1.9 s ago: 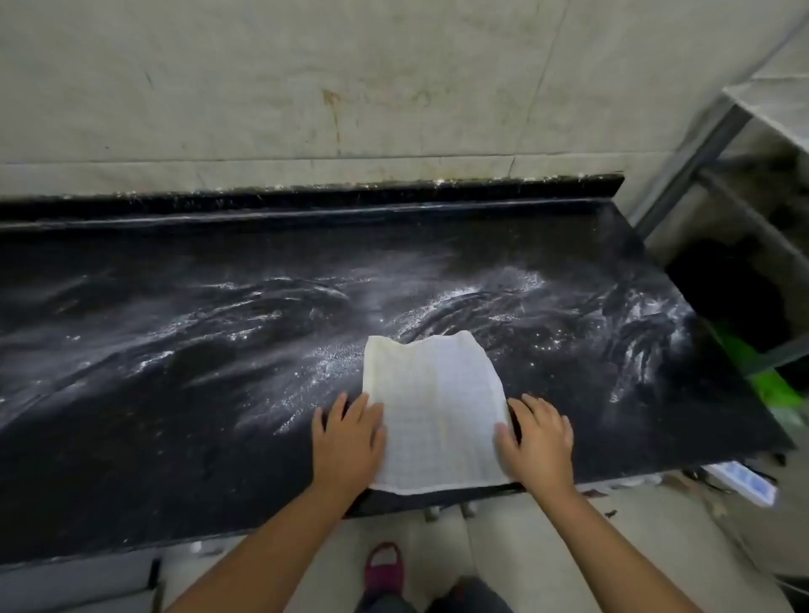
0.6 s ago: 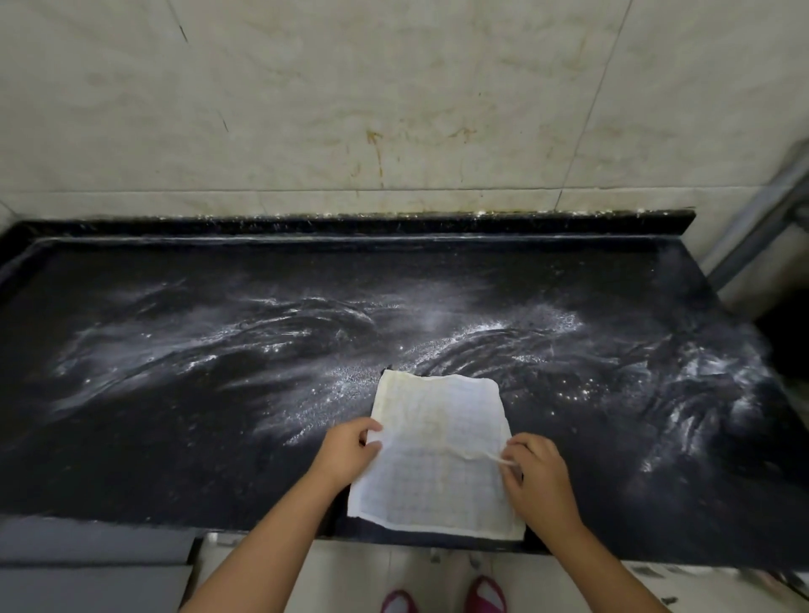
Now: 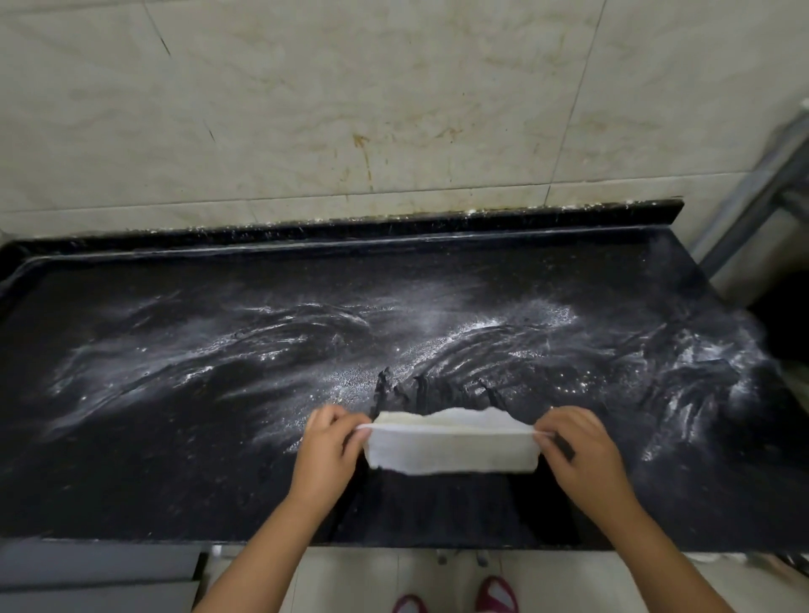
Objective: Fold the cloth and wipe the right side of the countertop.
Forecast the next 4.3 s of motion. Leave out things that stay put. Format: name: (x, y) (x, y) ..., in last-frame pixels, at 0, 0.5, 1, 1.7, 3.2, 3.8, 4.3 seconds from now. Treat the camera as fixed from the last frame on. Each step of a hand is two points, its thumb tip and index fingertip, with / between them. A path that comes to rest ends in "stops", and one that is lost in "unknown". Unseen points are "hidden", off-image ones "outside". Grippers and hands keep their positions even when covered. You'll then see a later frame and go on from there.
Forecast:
white cloth: (453, 441) (472, 436) (466, 437) (418, 429) (707, 527) (744, 508) (683, 494)
left hand: (370, 423)/(371, 423) (402, 400)/(395, 370) (420, 450)/(412, 425) (324, 464)/(334, 480) (465, 451)/(460, 447) (597, 451)/(549, 414) (595, 450)/(548, 414)
right hand: (539, 431)/(533, 437) (537, 415)/(542, 390) (534, 432)/(533, 396) (448, 444)/(441, 447) (684, 528)/(718, 502) (723, 509)/(703, 496) (667, 498)/(650, 488)

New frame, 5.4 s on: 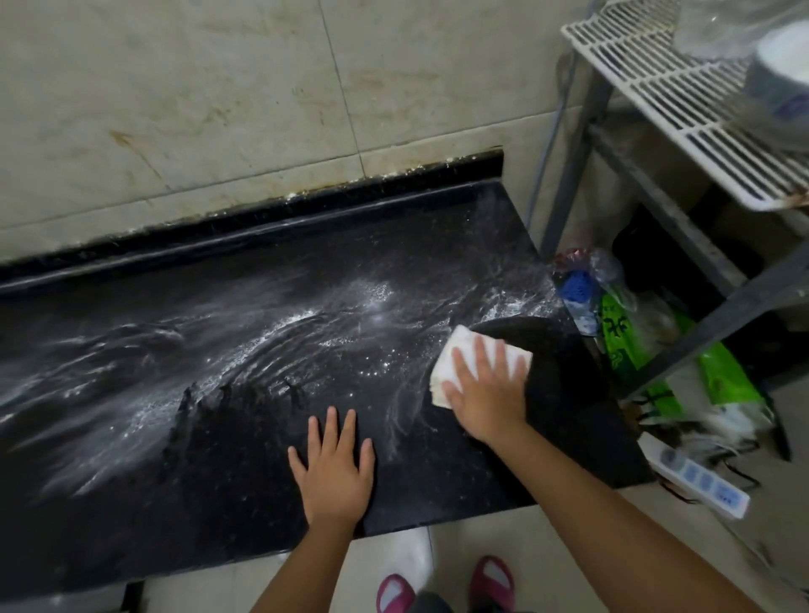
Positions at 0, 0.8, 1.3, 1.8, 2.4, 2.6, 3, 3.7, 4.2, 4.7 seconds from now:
white cloth: (478, 369) (404, 398) (532, 354) (591, 402) (441, 375) (551, 367) (445, 276) (458, 246) (504, 231) (432, 233)
left hand: (364, 432)/(347, 401) (327, 453)/(322, 411) (326, 453)/(322, 409) (333, 437)/(322, 408) (346, 375)/(344, 367) (361, 373)/(360, 369) (362, 373)/(354, 365) (363, 373)/(354, 362) (372, 318)/(356, 299) (379, 308)/(363, 290)
right hand: (445, 380)/(455, 343) (367, 409)/(372, 376) (497, 358)/(509, 330) (560, 402)/(560, 386) (418, 372)/(425, 364) (521, 363)/(531, 358) (418, 287)/(423, 261) (432, 255)/(435, 233) (483, 233)/(499, 218) (409, 241)/(410, 221)

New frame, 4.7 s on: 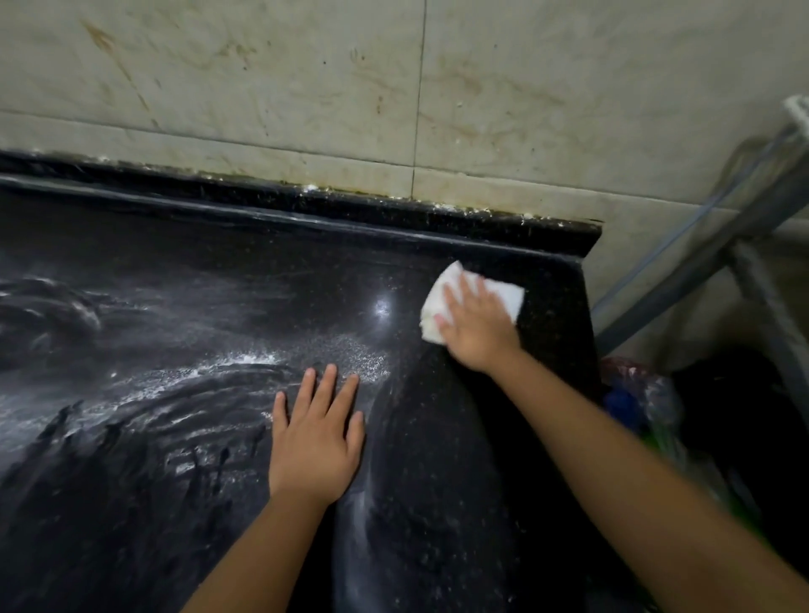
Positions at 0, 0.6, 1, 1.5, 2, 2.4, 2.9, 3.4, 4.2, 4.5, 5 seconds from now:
white cloth: (470, 305) (447, 287) (509, 358) (443, 271) (505, 336) (409, 267) (517, 362) (486, 612) outside (366, 542) outside
left hand: (355, 414)/(350, 357) (361, 406)/(354, 383) (353, 410)/(347, 361) (351, 412)/(348, 358) (350, 413)/(347, 359) (352, 407)/(348, 363) (354, 413)/(349, 362) (349, 399)/(347, 364) (152, 610)/(179, 511) (170, 580)/(173, 506) (150, 578)/(156, 498)
right hand: (437, 306)/(448, 276) (412, 289)/(421, 261) (465, 370)/(474, 329) (414, 278)/(417, 250) (464, 344)/(471, 307) (378, 275)/(382, 246) (477, 367)/(487, 327) outside/(433, 569) outside (322, 529)/(361, 475) (453, 584)/(496, 540)

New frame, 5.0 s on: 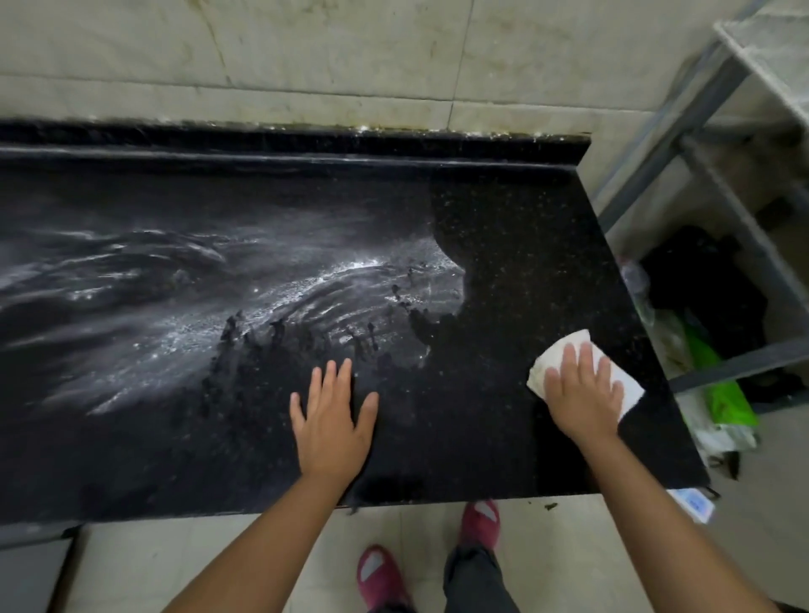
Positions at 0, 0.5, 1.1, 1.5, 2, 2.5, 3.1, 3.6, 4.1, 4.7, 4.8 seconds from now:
white cloth: (584, 375) (430, 432) (363, 336) (517, 278) (416, 353) (370, 287) (448, 293) (523, 361) (441, 443) (448, 361) (359, 381)
left hand: (374, 384)/(344, 352) (288, 378)/(270, 344) (292, 386)/(278, 367) (293, 384)/(280, 369) (289, 389)/(277, 376) (289, 390)/(277, 375) (292, 381)/(276, 357) (295, 384)/(273, 353) (289, 381)/(274, 349) (276, 379)/(265, 344) (248, 390)/(240, 352)
right hand: (551, 366)/(567, 343) (402, 433)/(401, 419) (331, 344)/(334, 314) (490, 277)/(501, 253) (389, 367)/(387, 358) (343, 299)/(339, 270) (418, 298)/(422, 273) (497, 366)/(480, 343) (415, 454)/(405, 428) (414, 356)/(430, 325) (317, 390)/(335, 359)

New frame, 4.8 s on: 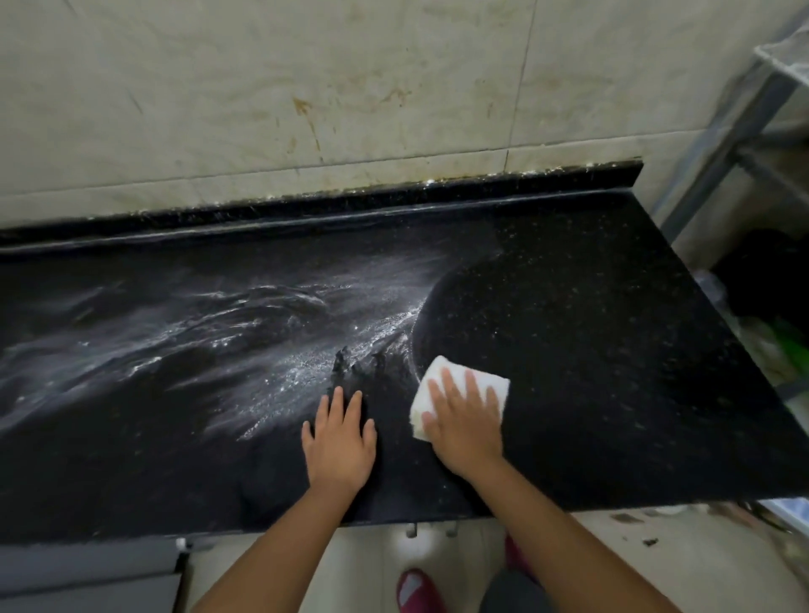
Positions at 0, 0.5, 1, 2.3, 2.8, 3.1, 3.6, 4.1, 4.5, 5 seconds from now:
white cloth: (459, 401) (535, 387) (404, 411) (431, 405) (589, 403) (597, 301) (447, 269) (551, 228) (422, 261) (469, 237)
left hand: (367, 413)/(354, 381) (314, 449)/(311, 448) (316, 438)/(314, 417) (318, 435)/(310, 410) (328, 420)/(323, 400) (411, 383)/(408, 379) (413, 364)/(405, 351) (413, 363)/(400, 346) stops
right hand: (426, 409)/(432, 383) (509, 392)/(518, 363) (374, 431)/(384, 420) (393, 419)/(408, 423) (555, 408)/(564, 385) (564, 310)/(574, 287) (426, 286)/(417, 266) (529, 238)/(527, 222) (409, 276)/(394, 262) (448, 252)/(444, 237)

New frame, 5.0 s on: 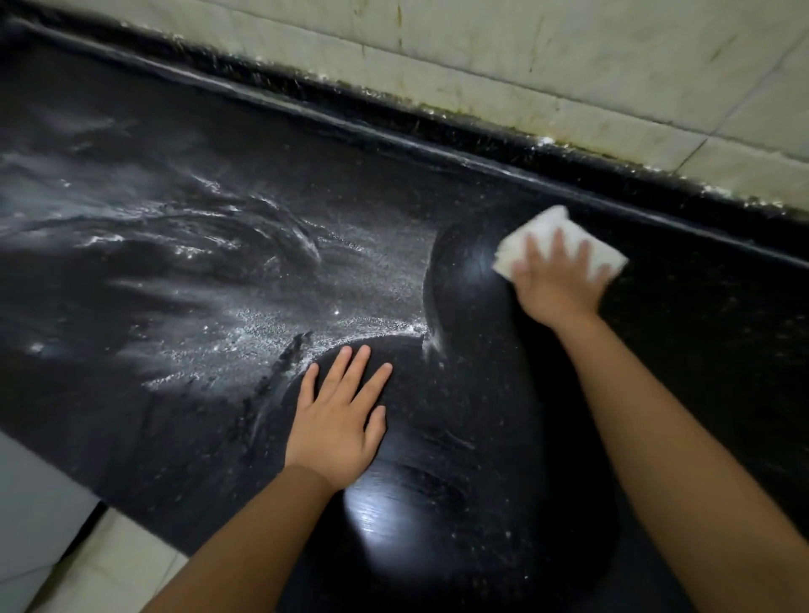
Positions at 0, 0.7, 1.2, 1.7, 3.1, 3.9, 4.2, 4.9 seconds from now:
white cloth: (559, 253) (573, 313) (695, 538) (515, 399) (398, 381) (366, 411) (200, 469) (199, 440)
left hand: (378, 402)/(383, 361) (378, 404)/(379, 374) (382, 410)/(383, 366) (382, 412)/(383, 366) (131, 386)/(140, 347) (130, 388)/(137, 350) (123, 386)/(134, 344) (116, 387)/(130, 342)
right hand: (515, 263)/(524, 234) (531, 323)/(537, 287) (647, 517)/(659, 478) (477, 400)/(488, 370) (355, 376)/(387, 342) (320, 400)/(363, 368) (160, 478)/(187, 436) (141, 472)/(180, 454)

